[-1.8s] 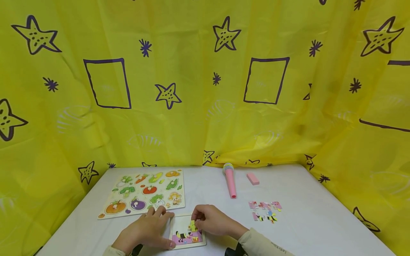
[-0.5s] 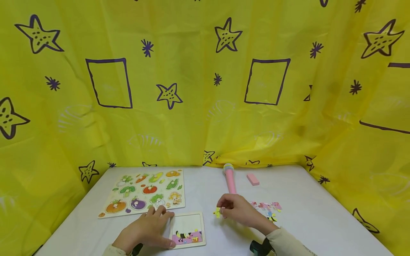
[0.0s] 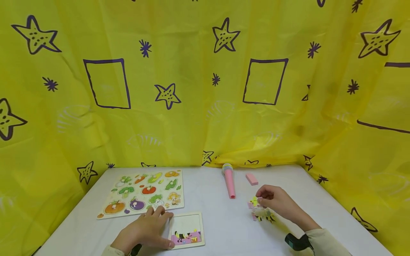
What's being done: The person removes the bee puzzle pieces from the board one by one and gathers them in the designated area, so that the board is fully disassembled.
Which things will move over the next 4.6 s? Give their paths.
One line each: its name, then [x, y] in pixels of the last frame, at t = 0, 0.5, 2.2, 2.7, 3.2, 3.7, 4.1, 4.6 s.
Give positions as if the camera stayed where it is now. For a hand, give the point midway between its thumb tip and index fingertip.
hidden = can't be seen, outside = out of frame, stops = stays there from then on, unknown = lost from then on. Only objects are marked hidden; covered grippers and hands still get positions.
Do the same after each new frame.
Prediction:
yellow bee puzzle piece: [254, 202] [274, 205] hidden [279, 214] stops
right hand: [260, 201] [279, 203] unknown

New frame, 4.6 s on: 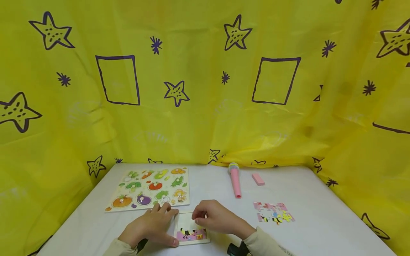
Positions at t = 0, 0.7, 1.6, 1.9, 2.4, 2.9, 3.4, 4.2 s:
right hand: [197, 222] [175, 235] [184, 235] [184, 235] [183, 234] [186, 236] [187, 237] [187, 233]

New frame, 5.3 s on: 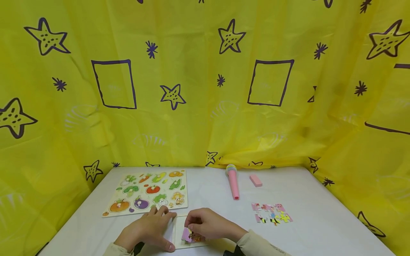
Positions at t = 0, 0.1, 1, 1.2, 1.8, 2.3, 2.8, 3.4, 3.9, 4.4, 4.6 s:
pink corner puzzle piece: [187, 235] [190, 233] [254, 223] [262, 225] [265, 231] stops
right hand: [191, 229] [194, 228] [255, 215] [263, 219] [265, 225] [265, 225] [266, 226] [262, 223] [247, 221] [219, 225] [206, 227]

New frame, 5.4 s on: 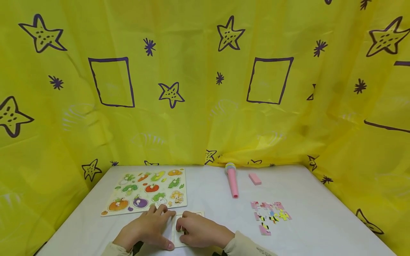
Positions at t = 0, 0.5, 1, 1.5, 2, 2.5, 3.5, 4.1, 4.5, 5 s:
pink puzzle piece with bee stripes: hidden hidden hidden [187, 235] [186, 236] [187, 236] [188, 237] [189, 238] [198, 235] [218, 230]
right hand: [182, 238] [186, 241] [186, 240] [187, 239] [186, 239] [187, 237] [189, 235] [191, 235] [201, 232] [221, 227]

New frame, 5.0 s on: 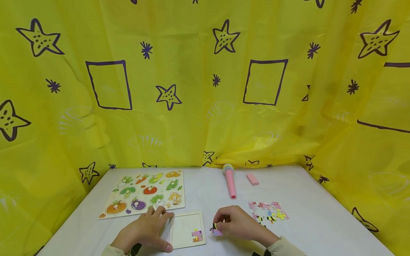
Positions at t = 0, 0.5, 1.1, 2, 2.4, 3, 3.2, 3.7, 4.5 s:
pink puzzle piece with bee stripes: [217, 230] [246, 223] [274, 225] [275, 229] stops
right hand: [219, 227] [247, 220] [275, 221] [279, 228] [278, 227] [278, 226] [278, 227] [265, 221] [217, 225]

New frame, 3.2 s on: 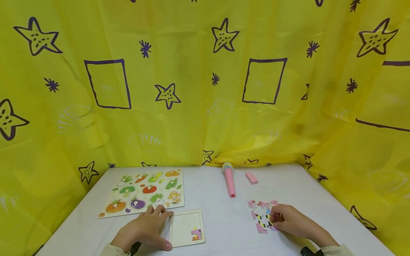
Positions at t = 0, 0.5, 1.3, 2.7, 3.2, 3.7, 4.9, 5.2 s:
pink puzzle piece with orange honey pot: [196, 235] [196, 235] [196, 235] hidden [196, 232] [196, 235] [208, 228] [221, 224]
right hand: [277, 225] [264, 220] [216, 223] [196, 237] [196, 237] [196, 233] [210, 223] [223, 219]

